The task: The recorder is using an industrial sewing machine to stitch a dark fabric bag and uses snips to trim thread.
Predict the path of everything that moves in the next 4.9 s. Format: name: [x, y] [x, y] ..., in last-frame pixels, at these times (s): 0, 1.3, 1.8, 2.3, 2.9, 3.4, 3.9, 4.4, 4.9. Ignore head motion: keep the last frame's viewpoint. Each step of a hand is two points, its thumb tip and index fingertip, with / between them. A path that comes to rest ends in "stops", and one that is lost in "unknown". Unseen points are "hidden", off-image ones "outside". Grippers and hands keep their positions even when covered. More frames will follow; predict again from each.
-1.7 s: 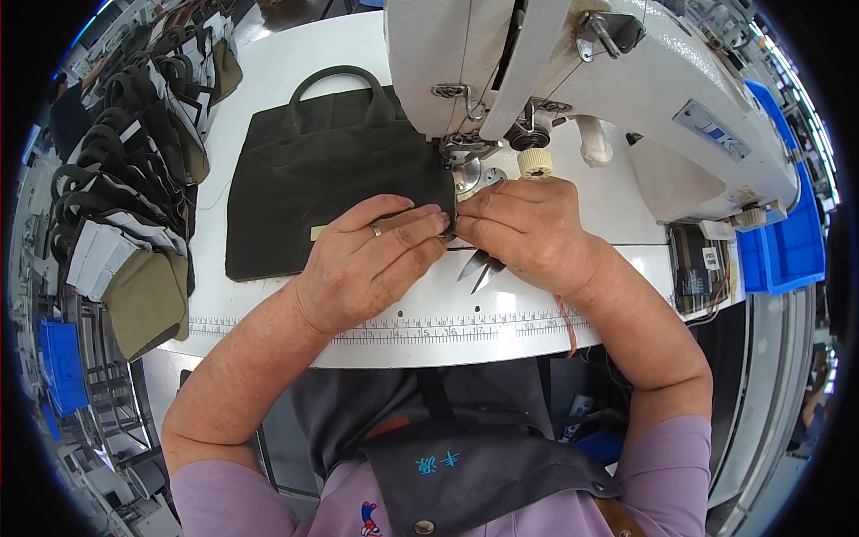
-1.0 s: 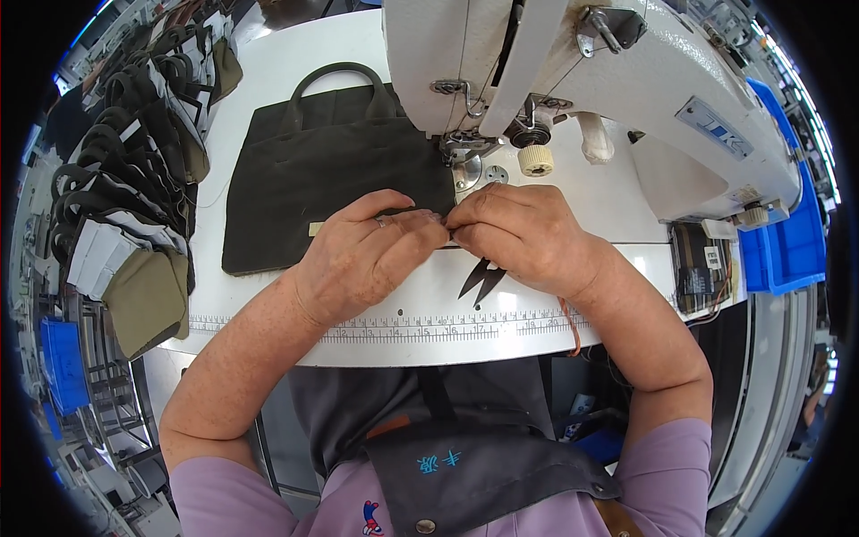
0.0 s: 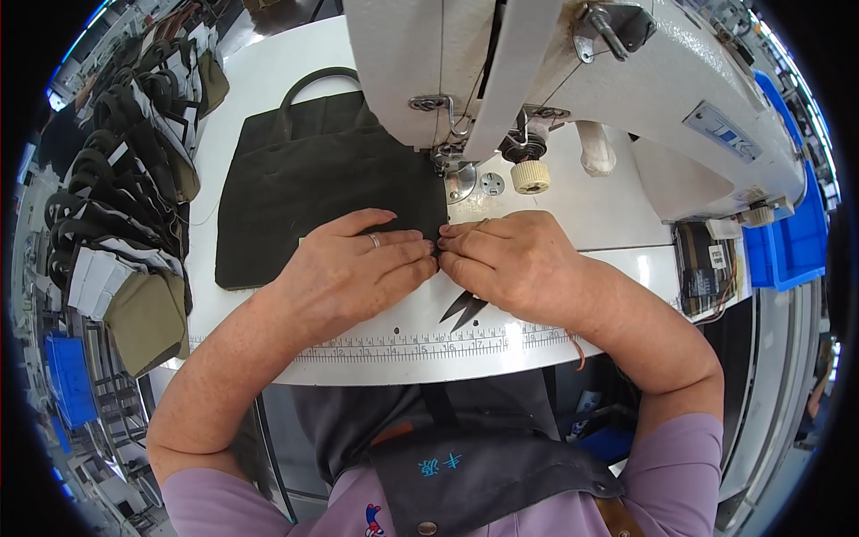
dark olive bag panel with handle: [326, 185] [314, 137] [306, 172] [308, 247] [332, 272] [344, 272] [353, 290] [352, 283] [355, 280]
black thread snips with orange cord: [467, 306] [481, 226] [489, 213] [482, 222] [495, 209] [550, 165] [577, 183] stops
left hand: [399, 278]/[426, 263] [376, 180]/[427, 176] [390, 204]/[426, 170] [397, 228]/[426, 187] [435, 217]/[431, 173] [440, 194]/[427, 153] [417, 400]/[431, 365] [385, 389]/[381, 391] [392, 392]/[388, 396]
right hand: [467, 269]/[458, 259] [476, 233]/[454, 185] [484, 222]/[463, 183] [483, 225]/[446, 182] [492, 216]/[470, 179] [525, 182]/[536, 142] [445, 406]/[445, 392] [420, 386]/[415, 397] [420, 389]/[424, 408]

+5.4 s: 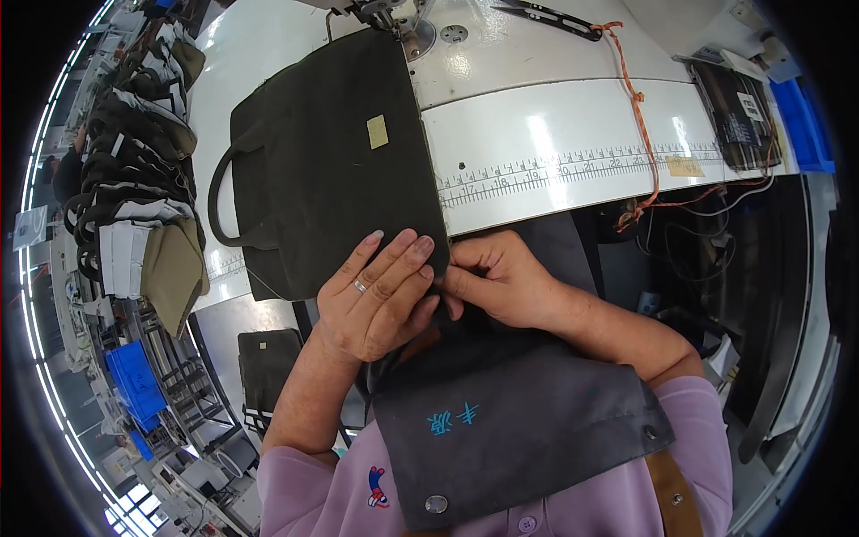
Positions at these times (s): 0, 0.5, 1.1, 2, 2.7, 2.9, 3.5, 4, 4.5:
dark olive bag panel with handle: [333, 161] [334, 163] [323, 161] [323, 130] [305, 67] [302, 61] [299, 61] [291, 45] [276, 78]
left hand: [421, 278]/[422, 270] [419, 271]/[424, 258] [346, 255]/[353, 229] [320, 229]/[349, 179] [294, 135]/[328, 87] [300, 123]/[338, 73] [351, 121]/[403, 85] [342, 82]/[396, 54] [367, 101]/[399, 55]
right hand: [434, 276]/[448, 302] [465, 288]/[468, 279] [455, 265]/[442, 254] [470, 199]/[464, 191] [429, 94]/[433, 85] [427, 88]/[426, 81] [445, 94]/[432, 82] [437, 79]/[428, 54] [442, 76]/[429, 57]

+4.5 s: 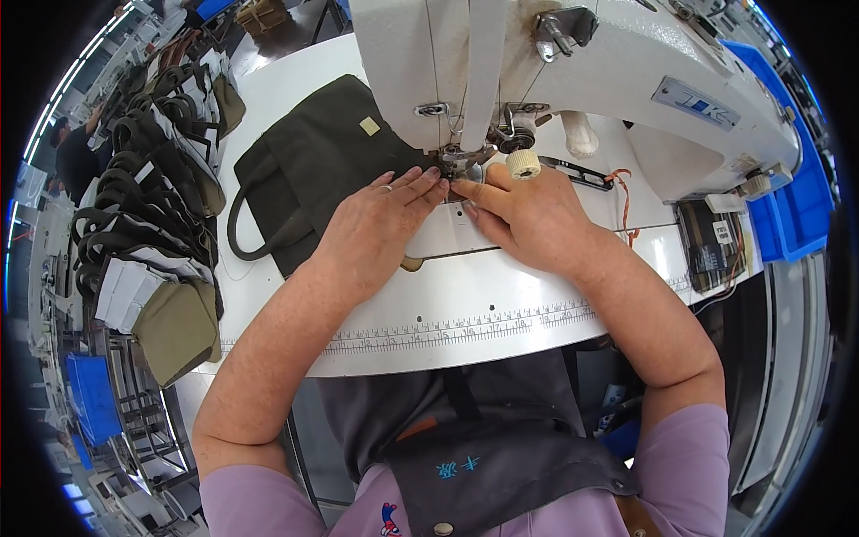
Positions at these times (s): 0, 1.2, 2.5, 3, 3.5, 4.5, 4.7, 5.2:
dark olive bag panel with handle: [325, 172] [353, 278] [359, 265] [358, 254] [353, 208] [341, 171] [337, 170] [344, 283]
left hand: [405, 218]/[440, 180] [425, 250]/[444, 196] [434, 319]/[449, 275] [426, 297]/[447, 255] [416, 222]/[437, 193] [413, 197]/[428, 166] [413, 198]/[428, 163] [413, 420]/[415, 343]
right hand: [476, 211]/[466, 189] [470, 209]/[458, 185] [487, 286]/[472, 261] [483, 264]/[472, 243] [472, 219]/[466, 195] [477, 221]/[472, 188] [479, 215]/[473, 192] [488, 198]/[479, 184]

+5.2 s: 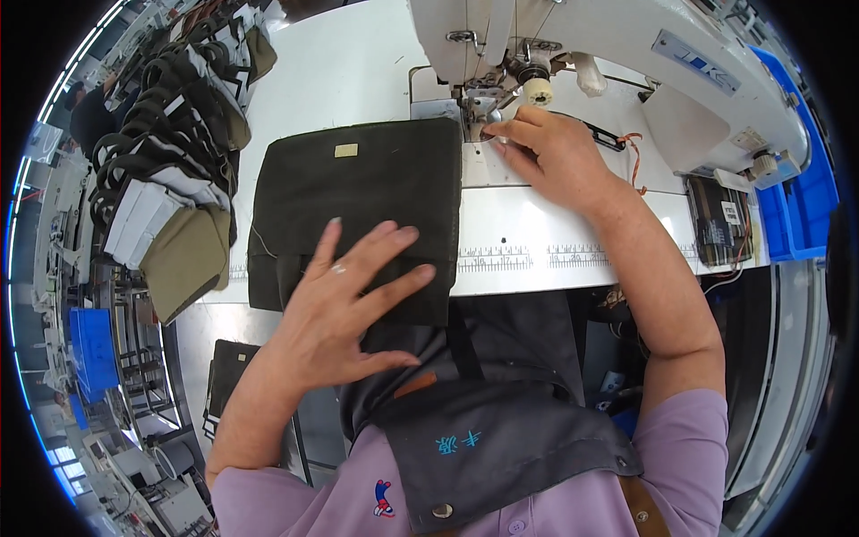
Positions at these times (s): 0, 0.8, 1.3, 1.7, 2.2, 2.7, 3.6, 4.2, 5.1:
dark olive bag panel with handle: [357, 222] [209, 402] [246, 385] [246, 385] [237, 388] stops
dark olive bag panel with handle: [169, 244] [169, 244] [169, 244] [169, 244] [169, 244] [178, 231] [160, 308] [152, 381] [164, 357]
dark olive bag panel with handle: hidden hidden hidden hidden hidden hidden [210, 289] [198, 281] [96, 197]
left hand: [414, 358]/[422, 274] [123, 422]/[138, 405] [218, 424]/[226, 416] [223, 431]/[224, 429] [148, 282]/[133, 283] [136, 169]/[133, 187] [102, 282]/[125, 303] [112, 356]/[126, 362] [127, 345]/[145, 352]
right hand: [502, 148]/[494, 135] [527, 122]/[509, 110] [532, 124]/[516, 110] [532, 126]/[514, 112] [533, 139]/[517, 127] [525, 141]/[511, 128] [238, 298]/[220, 278] [211, 294]/[204, 239] [74, 115]/[92, 88]

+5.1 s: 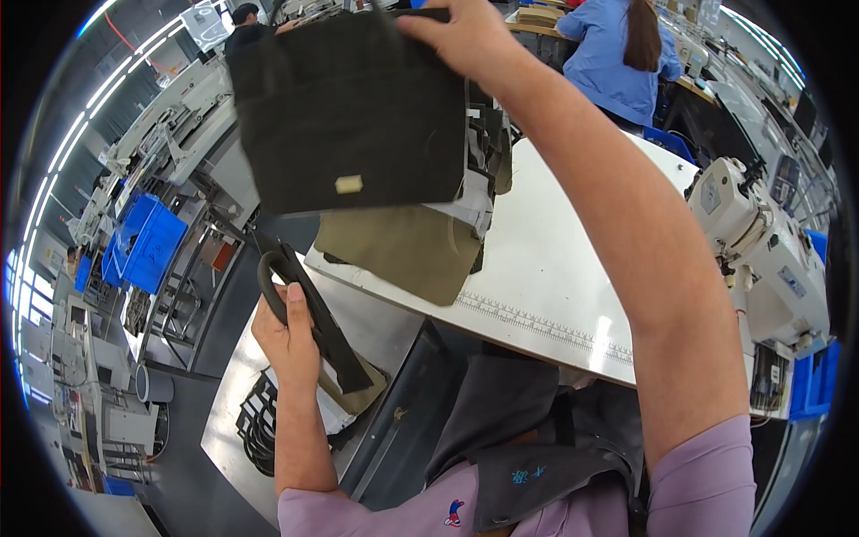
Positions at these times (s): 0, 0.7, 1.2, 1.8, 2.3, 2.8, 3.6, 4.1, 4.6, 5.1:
black thread snips with orange cord: [720, 302] [720, 302] [720, 302] [720, 302] [715, 301] [686, 318] [683, 302] [682, 301] [679, 300] [688, 310]
dark olive bag panel with handle: [319, 320] [419, 340] [561, 308] [555, 318] [547, 322] [549, 324] [552, 311] [551, 311] [555, 309] [559, 282]
dark olive bag panel with handle: [352, 118] [401, 116] stops
left hand: [289, 282]/[300, 302] [211, 357]/[284, 433] [581, 241]/[577, 240] [648, 327]/[643, 306] [644, 320]/[642, 311] [641, 319]/[640, 313] [641, 300]/[638, 294] [641, 298]/[640, 289] [641, 322]/[651, 295] [646, 293]/[651, 266]
right hand: [393, 22]/[412, 18] [596, 227]/[557, 228] [650, 327]/[657, 342] [696, 308]/[698, 308] [707, 303]/[706, 293] [667, 326]/[667, 312] [671, 307]/[671, 300] [666, 309]/[666, 300] [662, 309]/[664, 293] [671, 310]/[676, 296]

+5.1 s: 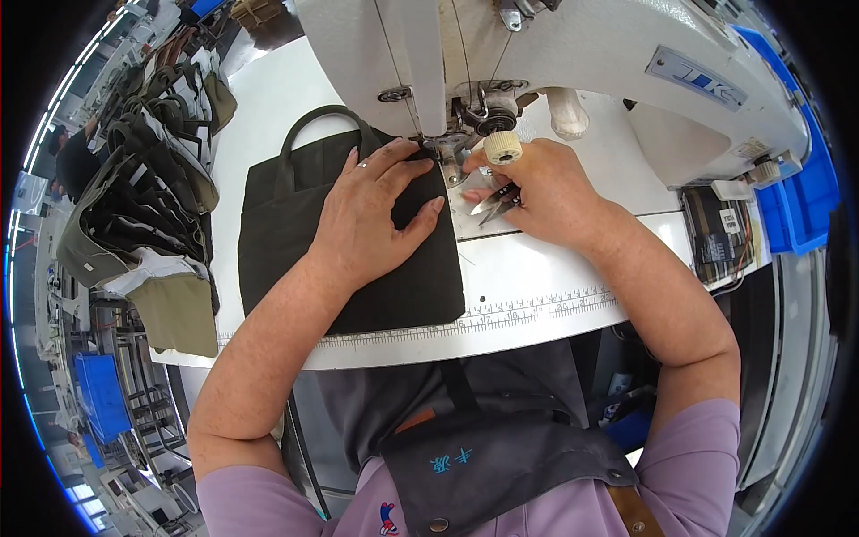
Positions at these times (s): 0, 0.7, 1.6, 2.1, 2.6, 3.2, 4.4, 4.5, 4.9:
black thread snips with orange cord: [498, 203] [484, 215] [509, 168] [542, 122] [513, 169] [504, 189] [503, 229] [504, 249] [500, 255]
dark olive bag panel with handle: [349, 235] [349, 233] [346, 224] [346, 222] [347, 229] [345, 216] stops
left hand: [430, 203]/[423, 163] [431, 206]/[426, 165] [429, 198]/[424, 159] [428, 198]/[424, 158] [433, 204]/[426, 163] [418, 178]/[416, 151] [415, 176]/[419, 160] [415, 208]/[416, 181] [404, 262]/[403, 241]
right hand: [492, 201]/[489, 179] [494, 200]/[455, 171] [485, 172]/[474, 149] [511, 106]/[492, 109] [472, 157]/[484, 154] [484, 185]/[479, 171] [495, 206]/[464, 188] [489, 226]/[461, 209] [479, 232]/[455, 201]

